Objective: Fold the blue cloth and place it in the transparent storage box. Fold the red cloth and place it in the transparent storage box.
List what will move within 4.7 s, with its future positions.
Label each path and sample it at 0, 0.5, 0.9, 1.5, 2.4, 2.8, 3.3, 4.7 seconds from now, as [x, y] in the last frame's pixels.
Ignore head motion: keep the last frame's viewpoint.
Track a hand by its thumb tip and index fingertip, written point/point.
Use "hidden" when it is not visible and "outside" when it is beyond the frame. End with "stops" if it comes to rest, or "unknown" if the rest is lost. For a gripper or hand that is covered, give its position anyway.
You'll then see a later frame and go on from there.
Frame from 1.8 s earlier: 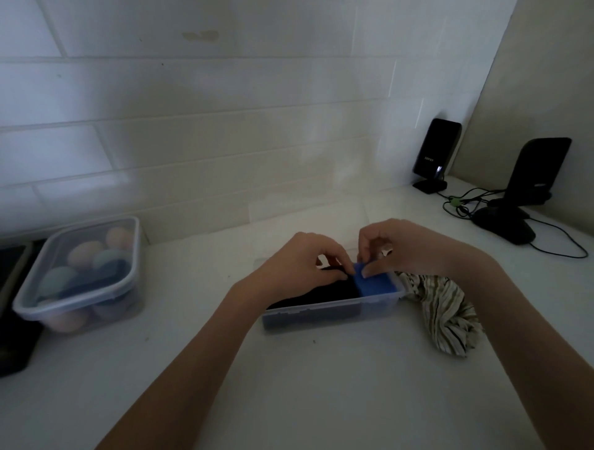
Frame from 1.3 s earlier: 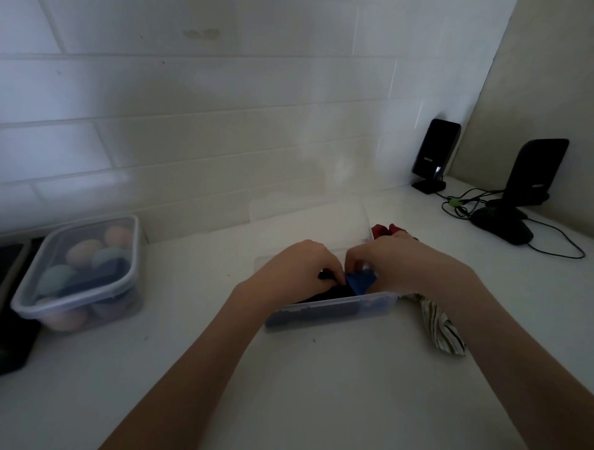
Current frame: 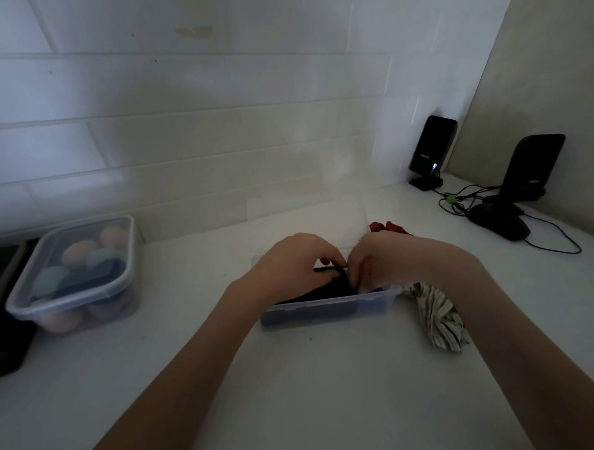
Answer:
blue cloth: [371, 299] [358, 283] [362, 289] stops
red cloth: [388, 228] [388, 228] [382, 221] [377, 214] [305, 211] [306, 207] [303, 223] [283, 296]
left hand: [335, 268]/[346, 264] [336, 277]/[347, 276] [334, 263]/[347, 261] [315, 229]/[327, 225] [267, 193]/[292, 175] [306, 211]/[305, 187] [291, 226]/[302, 202] [292, 290]/[266, 286]
right hand: [359, 286]/[352, 290] [352, 300]/[339, 273] [355, 274]/[341, 260] [381, 209]/[378, 204] [323, 198]/[323, 187] [311, 211]/[320, 185] [307, 227]/[298, 204] [292, 307]/[277, 275]

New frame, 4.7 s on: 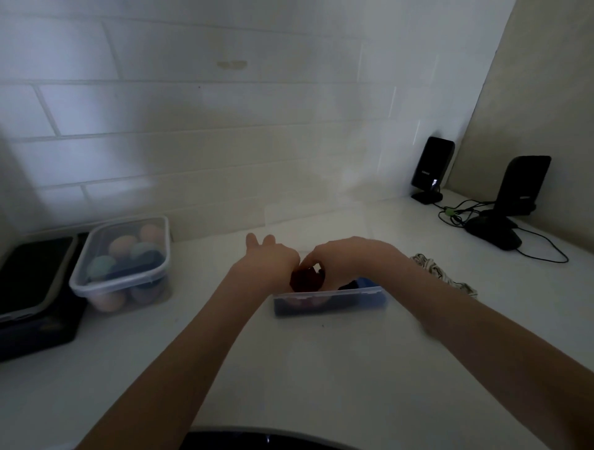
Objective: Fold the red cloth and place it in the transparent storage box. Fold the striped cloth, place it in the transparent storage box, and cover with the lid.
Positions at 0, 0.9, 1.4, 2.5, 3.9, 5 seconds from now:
red cloth: [305, 277] [307, 282] [298, 282] [304, 294] stops
striped cloth: [442, 276] [442, 276] [442, 276] [397, 271] [349, 222] [356, 231]
left hand: [306, 283]/[284, 280] [292, 274]/[285, 277] [288, 289]/[283, 247] [390, 244]/[385, 233] [337, 210]/[343, 211] [340, 234]/[338, 205]
right hand: [306, 299]/[292, 272] [300, 291]/[291, 274] [336, 263]/[328, 257] [375, 191]/[366, 221] [364, 223]/[356, 209] [375, 227]/[380, 204]

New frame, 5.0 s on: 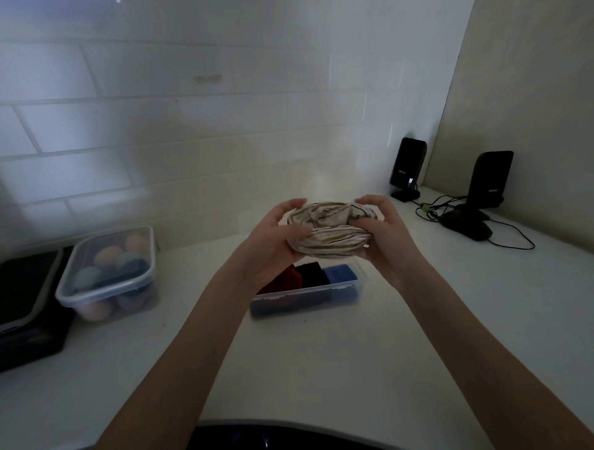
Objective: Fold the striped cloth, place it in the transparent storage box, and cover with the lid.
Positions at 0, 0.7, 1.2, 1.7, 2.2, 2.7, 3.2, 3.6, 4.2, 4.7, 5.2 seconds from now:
striped cloth: [330, 229] [328, 266] [328, 276] [332, 275] [332, 276] [328, 278] [326, 276] [329, 273] [321, 278] [329, 278] [323, 276]
left hand: [314, 232]/[312, 206] [314, 279]/[313, 259] [309, 294]/[312, 259] [307, 291]/[315, 251] [308, 293]/[315, 251] [305, 289]/[311, 243] [308, 285]/[317, 262] [301, 266]/[303, 258] [315, 301]/[306, 268] [313, 301]/[301, 268] [304, 291]/[307, 260]
right hand: [348, 225]/[352, 203] [341, 272]/[326, 252] [350, 279]/[342, 259] [346, 281]/[335, 265] [354, 276]/[329, 262] [345, 269]/[330, 257] [354, 276]/[329, 266] [330, 262]/[317, 246] [328, 281]/[310, 265] [352, 271]/[340, 257] [349, 275]/[340, 267]

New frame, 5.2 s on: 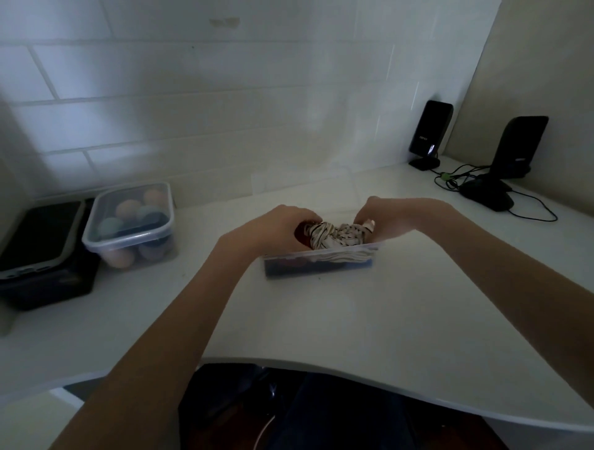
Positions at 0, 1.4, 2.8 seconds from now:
transparent storage box: [319, 256] [323, 258] [275, 226]
transparent box lid: [303, 187] [321, 235] [272, 209]
left hand: [319, 250]/[323, 221] [285, 242]/[280, 201] [299, 226]/[281, 198]
right hand: [364, 237]/[355, 230] [359, 222]/[355, 211] [295, 206]/[289, 195]

